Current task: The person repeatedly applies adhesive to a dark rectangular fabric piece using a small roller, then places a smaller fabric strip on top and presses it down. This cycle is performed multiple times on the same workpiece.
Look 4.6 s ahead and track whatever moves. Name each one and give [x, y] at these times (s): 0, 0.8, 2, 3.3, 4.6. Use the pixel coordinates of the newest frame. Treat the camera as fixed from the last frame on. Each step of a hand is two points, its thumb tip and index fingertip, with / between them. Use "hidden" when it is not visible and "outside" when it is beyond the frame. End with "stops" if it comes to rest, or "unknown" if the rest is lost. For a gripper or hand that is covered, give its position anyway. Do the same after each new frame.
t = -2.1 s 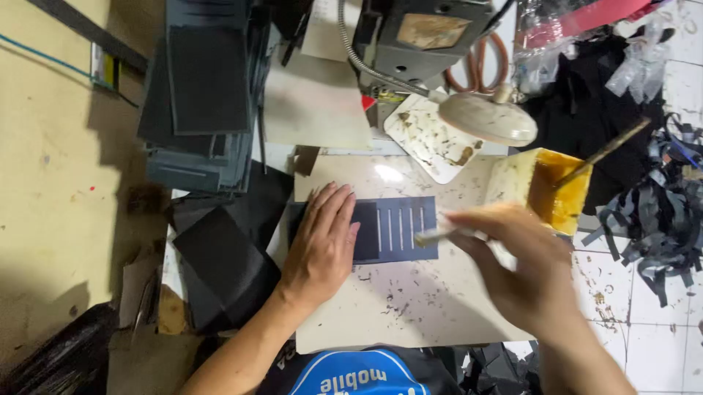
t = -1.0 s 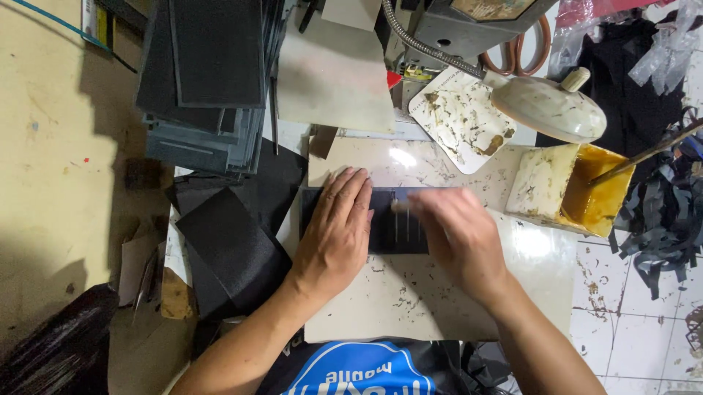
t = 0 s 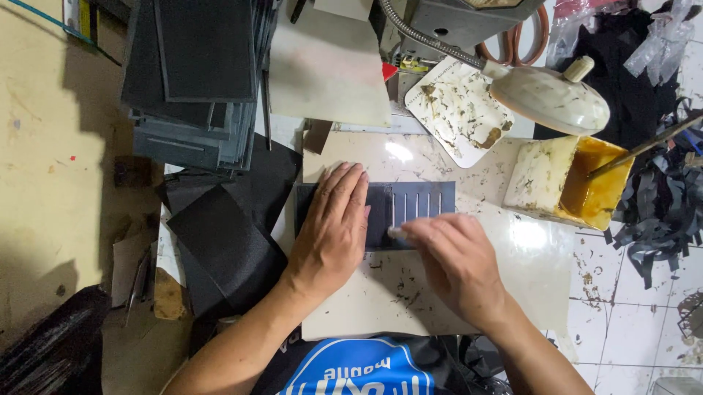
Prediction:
small white glue applicator: [405, 233] [398, 245] [582, 193] [421, 248] hidden
left hand: [368, 205]/[367, 176] [369, 210]/[365, 171] [341, 232]/[318, 173] [345, 188]/[340, 146] [333, 187]/[334, 152]
right hand: [416, 238]/[400, 224] [406, 261]/[397, 242] [601, 196]/[600, 178] [428, 251]/[413, 240] [364, 282]/[349, 259]

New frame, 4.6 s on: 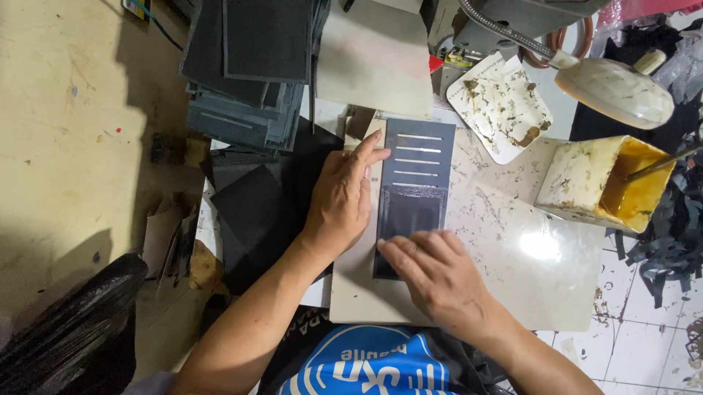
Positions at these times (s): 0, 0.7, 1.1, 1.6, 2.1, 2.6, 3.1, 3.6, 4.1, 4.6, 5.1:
small white glue applicator: hidden [484, 152] [478, 144] [470, 148] stops
black fabric strip: [261, 222] [261, 222] [261, 222] [284, 247] [411, 330] [413, 264] [411, 251] [407, 249] [407, 252] stops
left hand: [370, 169]/[378, 133] [338, 192]/[315, 144] [282, 238]/[260, 213] [296, 256]/[290, 242] outside/[354, 286] [398, 240]/[385, 254] [391, 225]/[373, 242] [388, 225]/[369, 241] [386, 227]/[367, 243] [390, 228]/[389, 195] [377, 209]/[372, 189]
right hand: [394, 265]/[382, 240] [486, 194]/[484, 165] [479, 188]/[476, 162] [512, 251]/[499, 244] [443, 343]/[434, 350] [445, 236]/[451, 236] [439, 216]/[447, 218] [436, 217]/[444, 198] [437, 215]/[438, 196] [393, 186]/[436, 132] [449, 187]/[500, 140]

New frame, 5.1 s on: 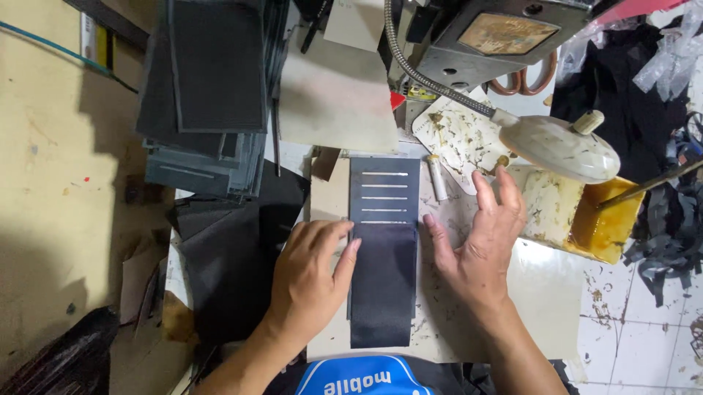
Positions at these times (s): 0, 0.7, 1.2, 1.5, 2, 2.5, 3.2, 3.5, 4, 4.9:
dark slotted wallet panel: [383, 235] [383, 235] [383, 235] [383, 235] [401, 248] [388, 248] [352, 306] [367, 290] [385, 259] [390, 237]
small white glue applicator: [436, 178] [436, 178] [436, 178] [436, 178] [436, 178] [436, 178] [454, 177] [582, 224] [616, 231] [593, 278]
black fabric strip: [383, 284] [383, 284] [383, 284] [383, 284] [395, 299] [389, 301] [323, 333] [333, 309] [341, 262] [343, 238]
left hand: [355, 244]/[349, 225] [346, 225]/[343, 192] [307, 225]/[290, 196] [325, 238]/[303, 192] [387, 252]/[347, 192] [376, 251]/[346, 189] [356, 297]/[372, 260] [383, 279]/[400, 259] [382, 270]/[386, 224] [385, 286]/[385, 247]
right hand: [428, 217]/[475, 173] [369, 271]/[401, 215] [330, 198]/[336, 134] [338, 277]/[349, 192] [519, 289]/[494, 201] [447, 199]/[452, 176] [450, 200]/[447, 189] [594, 264]/[595, 232] [625, 232]/[637, 217] [616, 269]/[617, 252]

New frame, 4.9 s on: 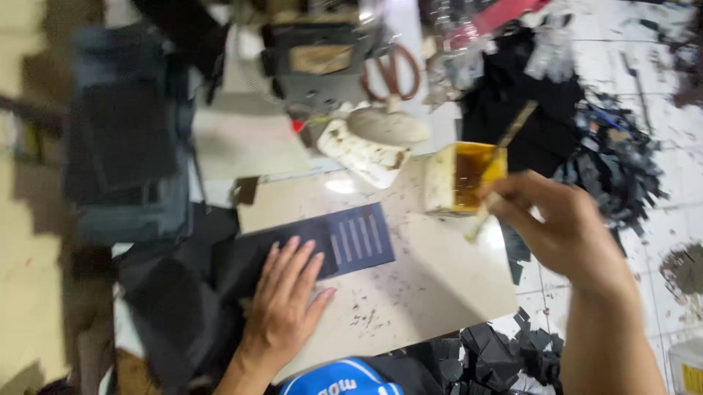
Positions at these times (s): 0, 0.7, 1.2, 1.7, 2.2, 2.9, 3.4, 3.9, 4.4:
small white glue applicator: [480, 224] [350, 208] [359, 251] [348, 214] [350, 213] [359, 260] [356, 253] [387, 251] [475, 171]
black fabric strip: [271, 260] [271, 260] [271, 260] [271, 260] [271, 260] [271, 260] [271, 260] [281, 263] [325, 291]
left hand: [331, 291]/[319, 255] [332, 288]/[321, 256] [332, 286]/[321, 253] [332, 287]/[321, 255] [331, 287]/[320, 254] [331, 288]/[321, 254] [315, 258]/[310, 226] [314, 251]/[306, 208] [303, 264]/[291, 237]
right hand: [493, 210]/[489, 196] [349, 207]/[343, 194] [356, 252]/[346, 238] [344, 214]/[338, 206] [345, 211]/[342, 203] [357, 264]/[348, 251] [356, 249]/[346, 244] [379, 253]/[369, 252] [484, 167]/[484, 154]

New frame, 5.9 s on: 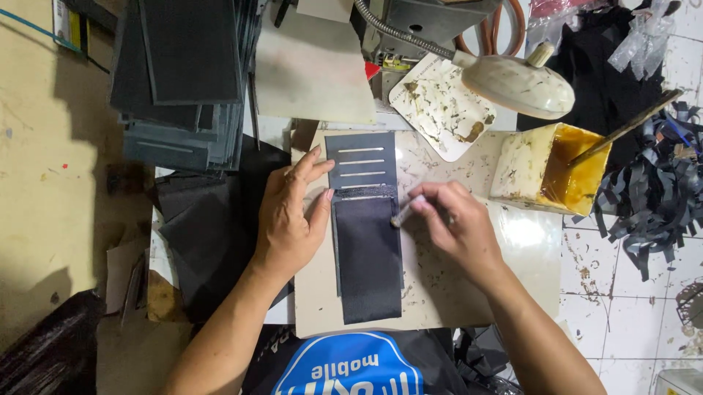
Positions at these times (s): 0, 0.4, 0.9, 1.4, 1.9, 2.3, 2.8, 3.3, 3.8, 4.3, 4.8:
small white glue applicator: [408, 212] [413, 264] [364, 216] [353, 215] [364, 279] [439, 157] [412, 139] [411, 147] stops
black fabric strip: [368, 259] [368, 259] [368, 259] [368, 259] [368, 259] [368, 259] [374, 265] [369, 249] [367, 237] [366, 231] [365, 231]
left hand: [331, 191]/[324, 149] [332, 190]/[325, 148] [314, 187]/[324, 151] [315, 188]/[324, 151] [323, 177]/[312, 139] [327, 191]/[311, 148] [367, 334]/[375, 305] [357, 270]/[356, 263] [344, 231]/[334, 239] [344, 224]/[329, 239] [343, 225]/[328, 240]
right hand: [416, 203]/[413, 197] [415, 259]/[410, 252] [373, 212]/[368, 204] [360, 210]/[357, 201] [374, 286]/[364, 276] [453, 192]/[449, 169] [414, 174]/[417, 160] [397, 270]/[410, 240] [390, 228]/[399, 215] [385, 220]/[388, 203] [386, 219]/[387, 199]

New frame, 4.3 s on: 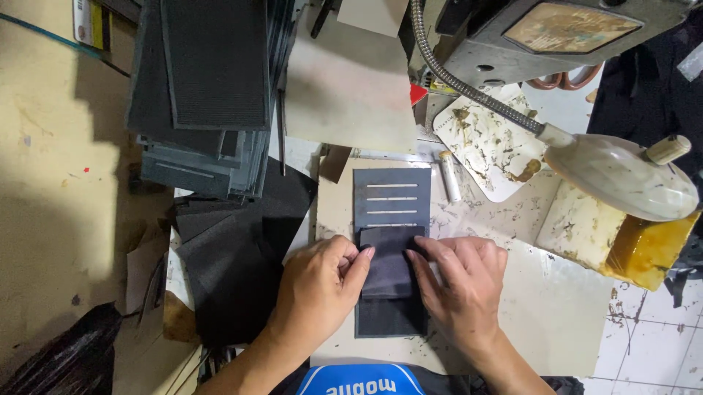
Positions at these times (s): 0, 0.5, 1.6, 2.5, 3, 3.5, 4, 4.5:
left hand: [367, 255]/[350, 271] [366, 254]/[349, 272] [386, 284]/[366, 239] [340, 254]/[361, 237] [343, 254]/[357, 234] [436, 338]/[419, 256] [366, 386]/[356, 382] [328, 255]/[322, 205]
right hand: [412, 254]/[418, 238] [412, 252]/[417, 233] [394, 237]/[447, 182] [366, 228]/[402, 183] [355, 306]/[400, 232] [422, 227]/[456, 171] [411, 225]/[430, 180] [330, 255]/[350, 198]

